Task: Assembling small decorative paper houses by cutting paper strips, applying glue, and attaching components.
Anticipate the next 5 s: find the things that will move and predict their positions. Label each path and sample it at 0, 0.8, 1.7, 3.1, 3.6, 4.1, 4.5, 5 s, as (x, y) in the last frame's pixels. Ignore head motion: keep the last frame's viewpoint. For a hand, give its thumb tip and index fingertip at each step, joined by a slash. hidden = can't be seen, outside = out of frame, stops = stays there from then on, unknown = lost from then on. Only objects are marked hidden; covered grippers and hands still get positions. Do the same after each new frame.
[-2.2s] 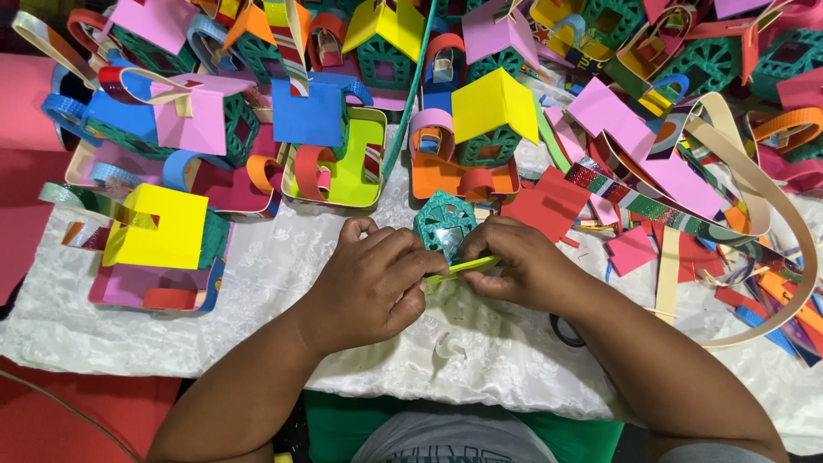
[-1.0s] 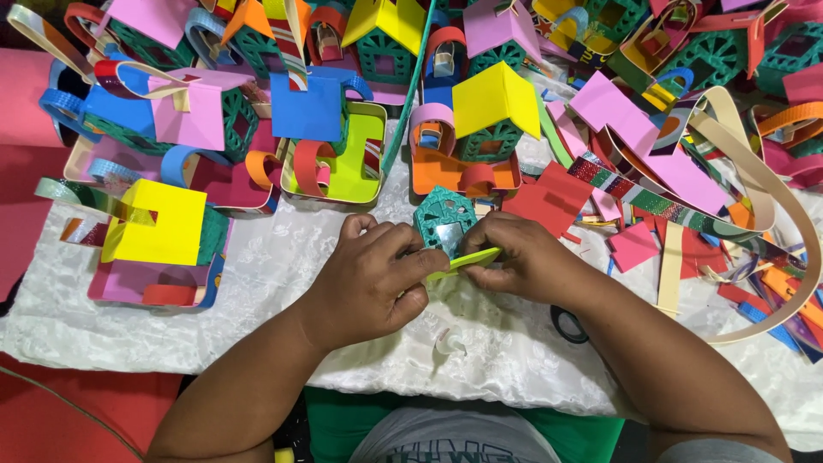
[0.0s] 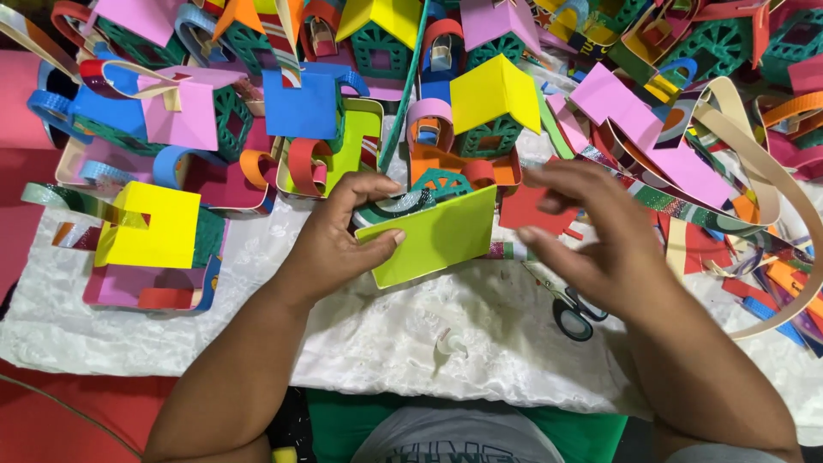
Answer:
small white glue bottle: (450, 345) (451, 342) (498, 298) (493, 297) (569, 274) (620, 249) (628, 249) (620, 252)
left hand: (400, 234)/(395, 189) (396, 217)/(388, 177) (404, 248)/(410, 226) (403, 253)/(421, 230) (414, 264)/(418, 246) (405, 258)/(410, 240) stops
right hand: (523, 236)/(530, 174) (452, 370)/(428, 325) (483, 318)/(485, 296) (481, 309)/(480, 293) (569, 302)/(555, 256) (619, 260)/(611, 245) (620, 260)/(623, 250) (613, 261)/(619, 254)

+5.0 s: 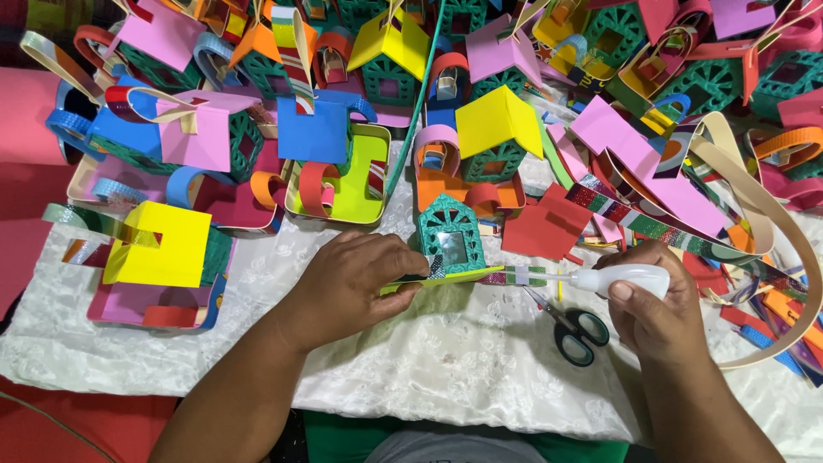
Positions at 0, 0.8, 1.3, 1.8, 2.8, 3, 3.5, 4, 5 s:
small white glue bottle: (625, 280) (622, 282) (625, 282) (628, 281) (636, 282) stops

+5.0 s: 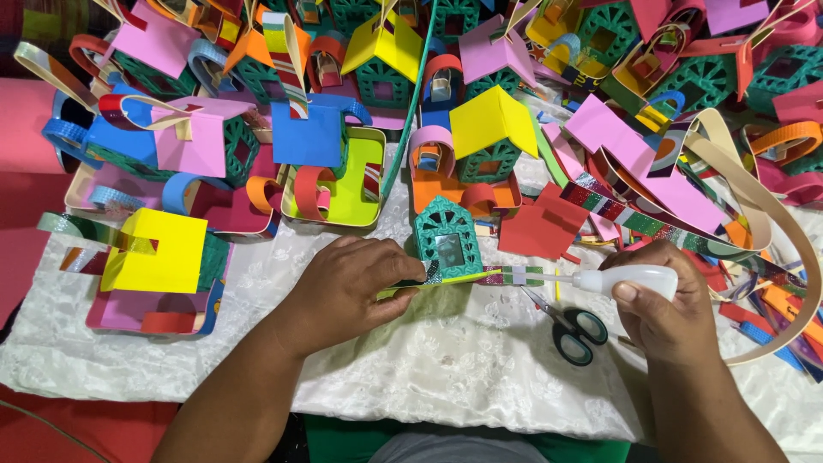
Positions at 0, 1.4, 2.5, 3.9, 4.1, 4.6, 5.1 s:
small white glue bottle: (633, 282) (633, 281) (646, 281) (636, 281) (642, 282) (657, 280) (548, 310)
right hand: (620, 289)/(628, 282) (620, 289)/(628, 282) (633, 288)/(644, 284) (622, 290)/(632, 282) (628, 288)/(639, 283) (645, 287)/(657, 284) (552, 328)/(555, 309)

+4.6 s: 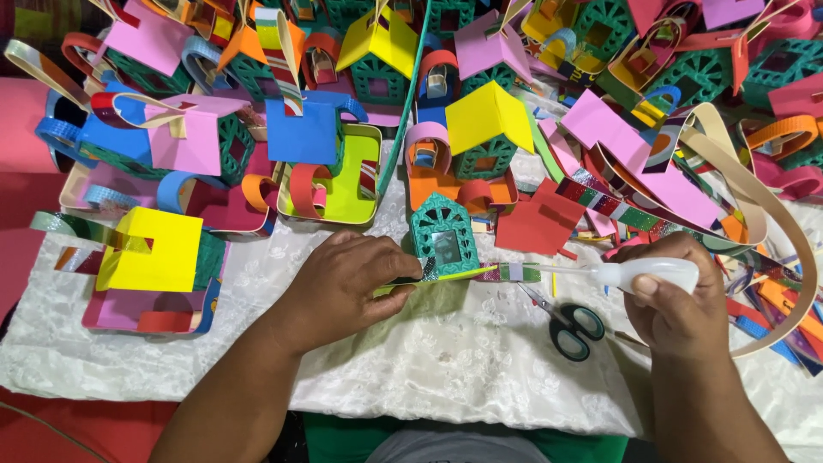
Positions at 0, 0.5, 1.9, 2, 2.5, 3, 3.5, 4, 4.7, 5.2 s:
small white glue bottle: (653, 275) (546, 308) (470, 327) (472, 322) (468, 343) (473, 347) (489, 304) (515, 180) (506, 178) (506, 178)
short striped glitter paper strip: (505, 273) (505, 273) (505, 273) (505, 273) (505, 273) (505, 273) (505, 273) (505, 273) (505, 273) (490, 262)
left hand: (407, 289)/(417, 272) (398, 284)/(413, 261) (437, 267)/(434, 261) (436, 266)/(433, 259) (435, 270)/(433, 259) (439, 272)/(437, 259) (436, 272)/(434, 261) (435, 271)/(435, 260) (441, 272)/(440, 257) (441, 271)/(439, 272)
right hand: (640, 282)/(652, 279) (549, 324)/(552, 305) (479, 332)/(460, 315) (481, 330)/(462, 310) (475, 354)/(458, 332) (478, 350)/(459, 337) (488, 315)/(472, 292) (503, 192)/(520, 187) (505, 249)/(516, 228) (500, 275)/(495, 259)

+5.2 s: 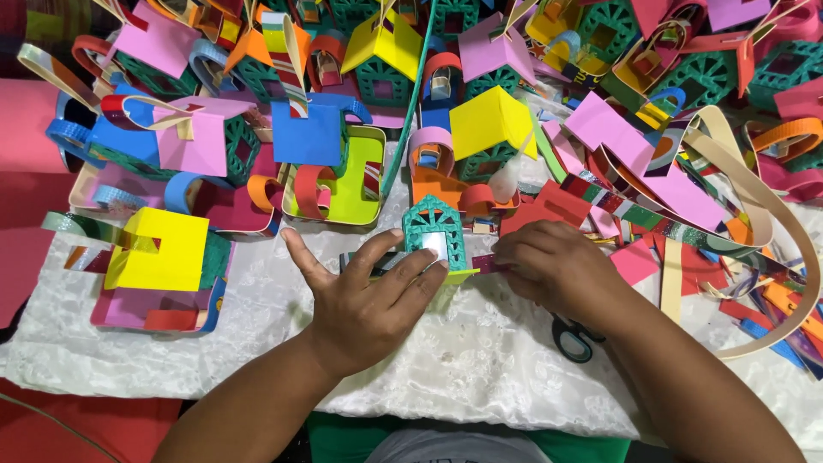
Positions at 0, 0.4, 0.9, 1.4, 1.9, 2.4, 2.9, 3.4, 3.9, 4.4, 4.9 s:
short striped glitter paper strip: (490, 264) (512, 257) (487, 259) stops
left hand: (441, 272)/(440, 273) (447, 272)/(447, 275) (445, 279)/(447, 275) (444, 276)/(449, 275) (450, 277)/(452, 278) (450, 283)/(458, 281) (454, 284)/(460, 284) (445, 276)/(453, 273) (445, 277)/(455, 269) (446, 279)/(453, 270) (444, 276)/(456, 264)
right hand: (501, 277)/(495, 261) (519, 276)/(519, 261) (496, 278)/(486, 261) (492, 282)/(481, 266) (491, 282)/(480, 266) (490, 281)/(480, 268) (490, 283)/(478, 268) (490, 282)/(479, 271) (484, 280)/(467, 273) (482, 284)/(469, 277) (478, 291)/(468, 277)

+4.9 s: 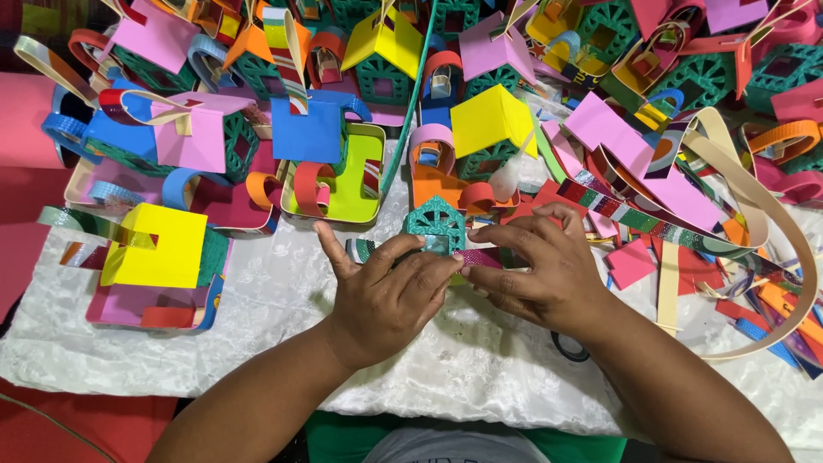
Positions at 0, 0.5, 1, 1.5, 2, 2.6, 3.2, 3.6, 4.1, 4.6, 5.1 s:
teal lattice house on lime green base: (433, 235) (433, 235) (433, 235) (434, 235) (433, 236) (425, 235) (419, 259) (442, 247) (463, 242) stops
short striped glitter paper strip: (485, 258) (484, 261) (476, 260) (475, 259) (479, 259) (477, 239) (455, 217) (434, 241) (391, 240) (398, 244) (428, 262)
left hand: (443, 272)/(455, 260) (442, 271)/(458, 257) (444, 271)/(458, 266) (451, 271)/(460, 273) (451, 274)/(458, 274) (429, 273)/(434, 258) (391, 263)/(407, 247) (377, 278)/(377, 265) (391, 290)/(377, 266) (381, 281)/(380, 268) (394, 280)/(402, 272)
right hand: (477, 287)/(467, 273) (472, 287)/(461, 271) (476, 288)/(461, 273) (486, 288)/(474, 276) (485, 283)/(481, 274) (506, 281)/(533, 256) (452, 296)/(463, 263) (483, 287)/(494, 261) (494, 269)/(504, 241) (488, 269)/(498, 238) (485, 270)/(495, 239)

